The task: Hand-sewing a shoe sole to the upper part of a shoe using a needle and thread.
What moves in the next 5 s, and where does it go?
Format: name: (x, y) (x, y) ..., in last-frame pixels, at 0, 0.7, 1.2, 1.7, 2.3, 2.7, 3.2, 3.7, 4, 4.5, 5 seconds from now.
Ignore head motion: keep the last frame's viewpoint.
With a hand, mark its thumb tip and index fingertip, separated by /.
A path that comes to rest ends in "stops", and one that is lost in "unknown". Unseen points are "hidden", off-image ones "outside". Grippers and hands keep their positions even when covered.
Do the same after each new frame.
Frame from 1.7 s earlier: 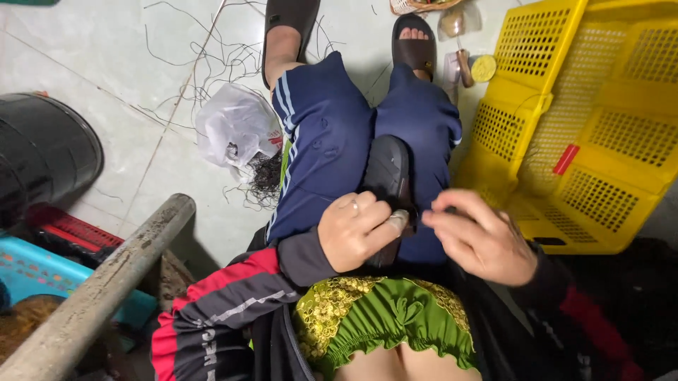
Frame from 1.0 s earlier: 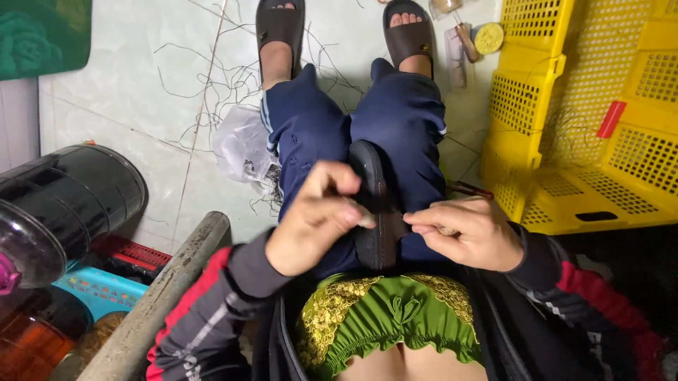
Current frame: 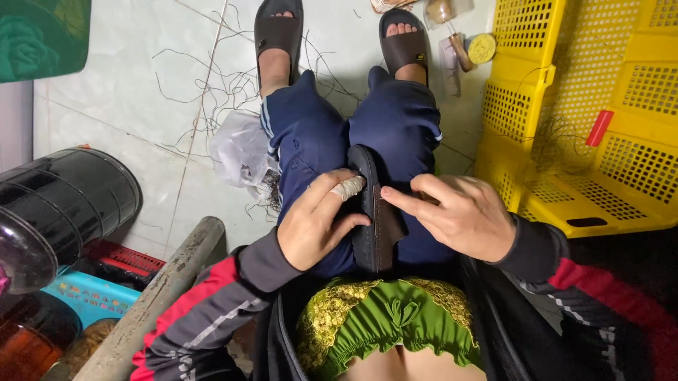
brown slide sandal with black sole: (374, 210) (375, 215) (376, 212) (375, 212) (388, 214) (385, 221) (376, 223) (373, 223) (370, 214) (371, 214) (381, 205)
wooden-handled sewing awl: (422, 198) (417, 208) (422, 207) (426, 206) (454, 230) (442, 224) (423, 200) (410, 201) (409, 202) (495, 181) (500, 207)
length of dark sewing thread: (360, 195) (377, 207) (375, 209) (393, 211) (405, 214) (360, 178) (362, 205) (364, 205) (372, 206) (412, 188) (393, 204)
left hand: (374, 220)/(363, 179) (358, 228)/(368, 225) (377, 222)/(369, 201) (390, 231)/(394, 222) (366, 224)/(378, 232) (291, 94)/(322, 129) (371, 224)/(359, 183) (382, 220)/(359, 185) (357, 239)/(369, 238) (383, 213)/(386, 178) (389, 224)/(386, 220)
right hand: (420, 196)/(384, 192) (412, 214)/(407, 194) (410, 208)/(393, 194) (426, 213)/(408, 208) (434, 223)/(420, 227) (415, 217)/(402, 214) (425, 197)/(384, 194) (403, 201)/(384, 196) (409, 206)/(397, 185) (484, 187)/(446, 167) (501, 214)/(488, 200)

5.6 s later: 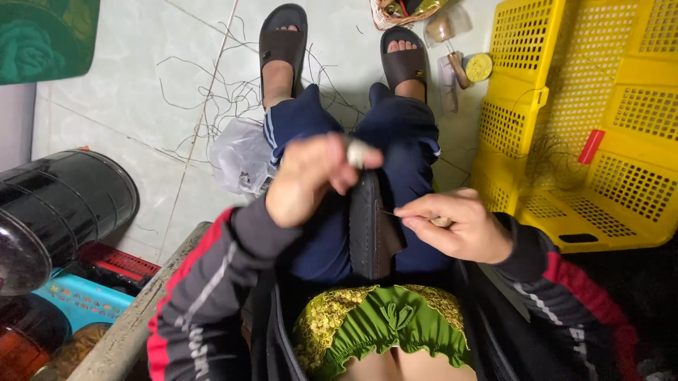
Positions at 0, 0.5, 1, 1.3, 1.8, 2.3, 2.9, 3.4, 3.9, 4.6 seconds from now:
brown slide sandal with black sole: (372, 222) (364, 222) (359, 226) (359, 227) (357, 232) (364, 229) (365, 217) (376, 217) (371, 225) (369, 220)
wooden-handled sewing awl: (434, 220) (414, 193) (409, 192) (409, 199) (392, 208) (407, 202) (414, 203) (410, 198) (428, 214) (421, 197)
length of dark sewing thread: (381, 206) (334, 188) (354, 204) hidden hidden hidden (387, 210) (366, 197) hidden hidden
left hand: (338, 140)/(360, 161) (306, 172)/(300, 148) (365, 218)/(351, 191) (365, 224)/(352, 195) (357, 221)/(338, 219) (368, 226)/(360, 204) (375, 230)/(381, 224) (384, 223)/(350, 206) (335, 93)/(375, 124) (370, 221)/(360, 180)
right hand: (411, 219)/(399, 217) (413, 195)/(377, 190) (415, 196)/(375, 194) (417, 206)/(382, 199) (395, 209)/(380, 201) (404, 208)/(382, 195) (416, 206)/(402, 198) (402, 193)/(376, 175) (404, 210)/(392, 214) (418, 200)/(381, 193)

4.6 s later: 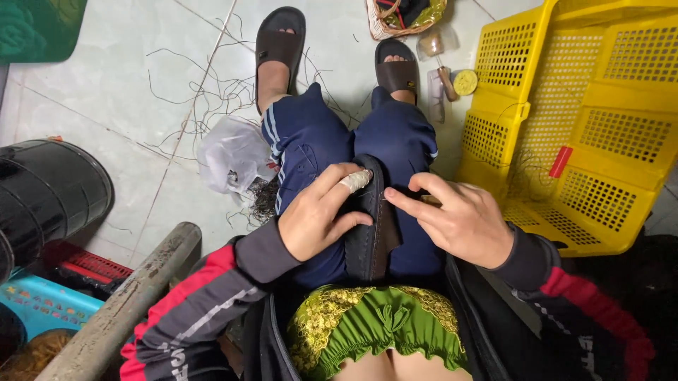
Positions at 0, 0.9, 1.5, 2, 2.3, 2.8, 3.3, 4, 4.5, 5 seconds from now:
brown slide sandal with black sole: (373, 218) (360, 224) (357, 217) (377, 214) (384, 223) (387, 230) (402, 221) (403, 220) (420, 215) (420, 215)
wooden-handled sewing awl: (426, 197) (405, 207) (446, 198) (424, 199) (418, 193) (417, 193) (416, 250) (429, 213) hidden hidden
red-handled thread snips: hidden hidden hidden hidden hidden hidden (480, 208) (480, 208) (447, 203) (475, 191)
length of dark sewing thread: hidden hidden hidden (382, 189) (320, 187) (322, 196) (363, 184) (376, 196) (333, 177) (344, 179)
left hand: (374, 219)/(367, 176) (350, 223)/(363, 226) (382, 216)/(369, 193) (369, 213)/(362, 196) (367, 206)/(365, 197) (370, 212)/(364, 203) (364, 195)/(353, 168) (351, 208)/(331, 210) (272, 164)/(254, 114) (404, 191)/(406, 182)
right hand: (422, 200)/(386, 191) (405, 211)/(397, 196) (448, 209)/(409, 194) (399, 204)/(403, 207) (409, 180)/(396, 170) (398, 192)/(398, 190) (410, 249)/(417, 260) (417, 219)/(416, 227) (449, 215)/(453, 202) (491, 207)/(485, 211)

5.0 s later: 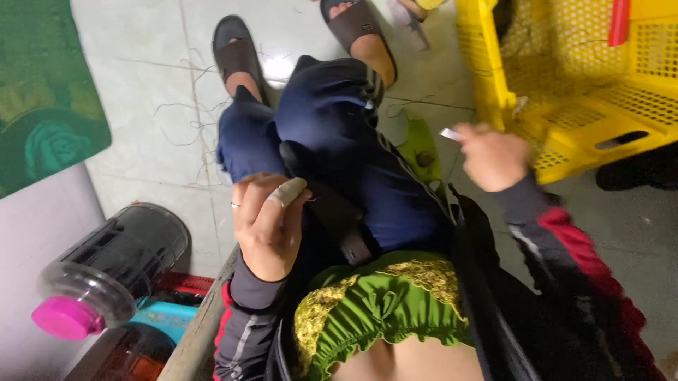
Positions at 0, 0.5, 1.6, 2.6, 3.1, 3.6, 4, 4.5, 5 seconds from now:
brown slide sandal with black sole: (331, 210) (314, 215) (319, 223) (314, 222) (314, 222) (454, 157) outside hidden hidden
red-handled thread snips: (456, 135) (318, 190) (288, 205) (280, 185) (300, 196) (517, 167) outside (527, 151) (436, 175)
length of dark sewing thread: (266, 195) (260, 200) (287, 201) (216, 219) hidden hidden hidden hidden hidden
left hand: (312, 189)/(305, 182) (302, 212)/(293, 213) (288, 204)/(279, 204) (172, 230)/(173, 233) (146, 196)/(68, 201) (252, 126)/(223, 97) (241, 126)/(209, 101) (285, 144)/(250, 114) (281, 149)/(247, 124)
right hand: (480, 146)/(477, 152) (322, 194)/(308, 174) (294, 170)/(292, 170) (296, 187)/(299, 166) (309, 202)/(316, 173) (452, 173)/(479, 132) outside (524, 158)/(528, 145) (448, 162)/(445, 153)

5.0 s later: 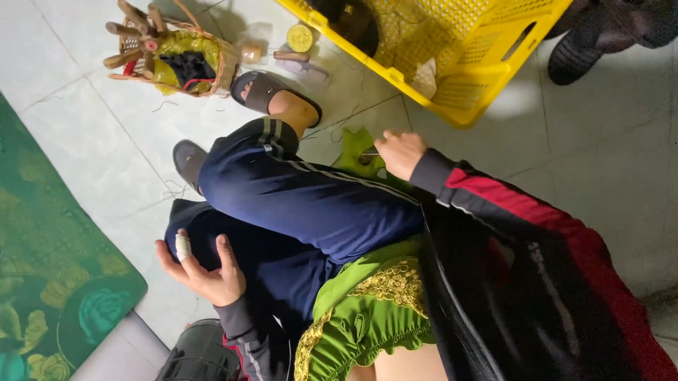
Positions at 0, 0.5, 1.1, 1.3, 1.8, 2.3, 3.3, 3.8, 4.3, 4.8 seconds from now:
brown slide sandal with black sole: (344, 19) (344, 19) outside outside outside (173, 175) (213, 231) stops
wooden-handled sewing awl: (373, 155) hidden hidden hidden outside (341, 61) (251, 264) (309, 174) (334, 126) (270, 159)
red-handled thread snips: (383, 169) (364, 141) stops
length of dark sewing thread: hidden hidden hidden hidden hidden hidden (219, 273) (225, 307) (296, 143) (215, 223)
left hand: (225, 231)/(184, 229) (216, 227)/(177, 220) (189, 242)/(149, 249) (189, 241)/(156, 241) (208, 240)/(165, 243) (286, 260)/(194, 285) (273, 265)/(211, 255) outside outside (206, 288)/(177, 283)
right hand: (388, 152)/(382, 146) (376, 139)/(376, 114) (343, 23)/outside (345, 12)/(353, 15) outside (272, 194)/(282, 192) (237, 271)/(203, 281) (275, 180)/(233, 175) (313, 140)/(296, 132) (255, 169)/(244, 166)

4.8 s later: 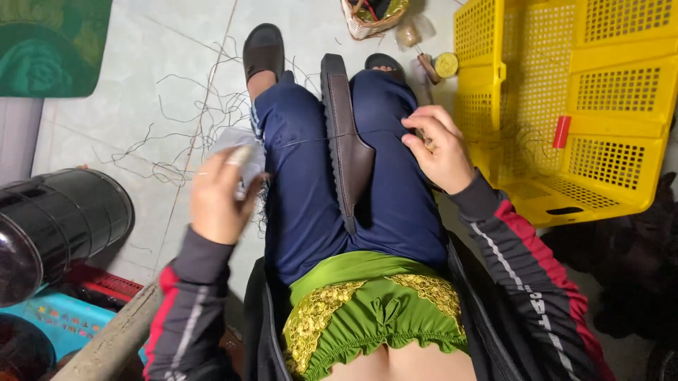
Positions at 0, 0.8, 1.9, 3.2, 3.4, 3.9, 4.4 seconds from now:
brown slide sandal with black sole: (347, 143) (347, 143) (337, 134) (341, 130) (335, 128) (332, 138) (340, 128)
wooden-handled sewing awl: (426, 141) (508, 150) (386, 209) (374, 212) (375, 205) (384, 201) (394, 198)
length of dark sewing thread: (334, 137) (202, 182) (325, 212) (347, 209) (340, 207) (447, 166) (337, 208)
left hand: (260, 174)/(250, 145) (55, 203)/(59, 206) (322, 217)/(312, 226) (333, 213)/(330, 203) (343, 229)/(333, 200) (339, 224)/(329, 198) (358, 222)/(329, 173)
right hand: (404, 134)/(403, 124) (477, 145)/(475, 147) (376, 216)/(353, 203) (366, 218)/(364, 202) (361, 212)/(353, 201) (645, 117)/(629, 108) (385, 201)/(356, 195)

